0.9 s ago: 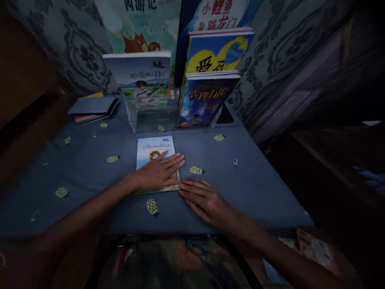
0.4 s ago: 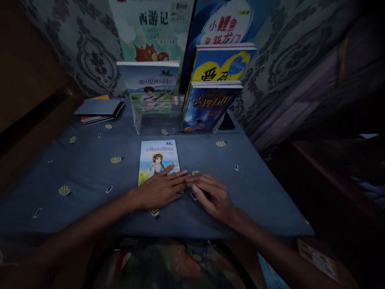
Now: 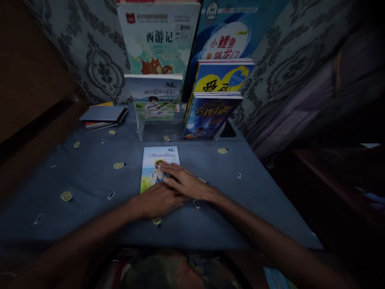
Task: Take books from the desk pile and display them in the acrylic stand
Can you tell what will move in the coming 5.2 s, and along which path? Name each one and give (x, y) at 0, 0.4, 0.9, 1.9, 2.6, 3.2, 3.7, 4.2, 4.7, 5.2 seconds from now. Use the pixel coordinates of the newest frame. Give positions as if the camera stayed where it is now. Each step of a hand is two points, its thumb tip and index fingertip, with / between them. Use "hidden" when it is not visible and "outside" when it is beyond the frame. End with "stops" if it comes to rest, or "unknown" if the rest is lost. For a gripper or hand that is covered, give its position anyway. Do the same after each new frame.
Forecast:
light blue book with a girl on the cover: (161, 173) (161, 173) (162, 174) (155, 139) (160, 165) (160, 166) (160, 166) (160, 166) (160, 166) (159, 156)
left hand: (182, 201)/(190, 198) (178, 194)/(183, 179) (150, 160)/(148, 148) (135, 139)/(137, 130) (141, 187)/(159, 180) (143, 186)/(159, 180) (144, 188)/(159, 180) (145, 187)/(159, 180) (148, 184)/(159, 178) (146, 162)/(153, 154)
right hand: (162, 179)/(155, 169) (172, 159)/(169, 149) (175, 162)/(170, 156) (182, 139)/(176, 138) (157, 167)/(144, 164) (166, 153)/(161, 145) (170, 188)/(159, 176) (171, 207)/(160, 187) (184, 185)/(172, 174) (180, 161)/(171, 154)

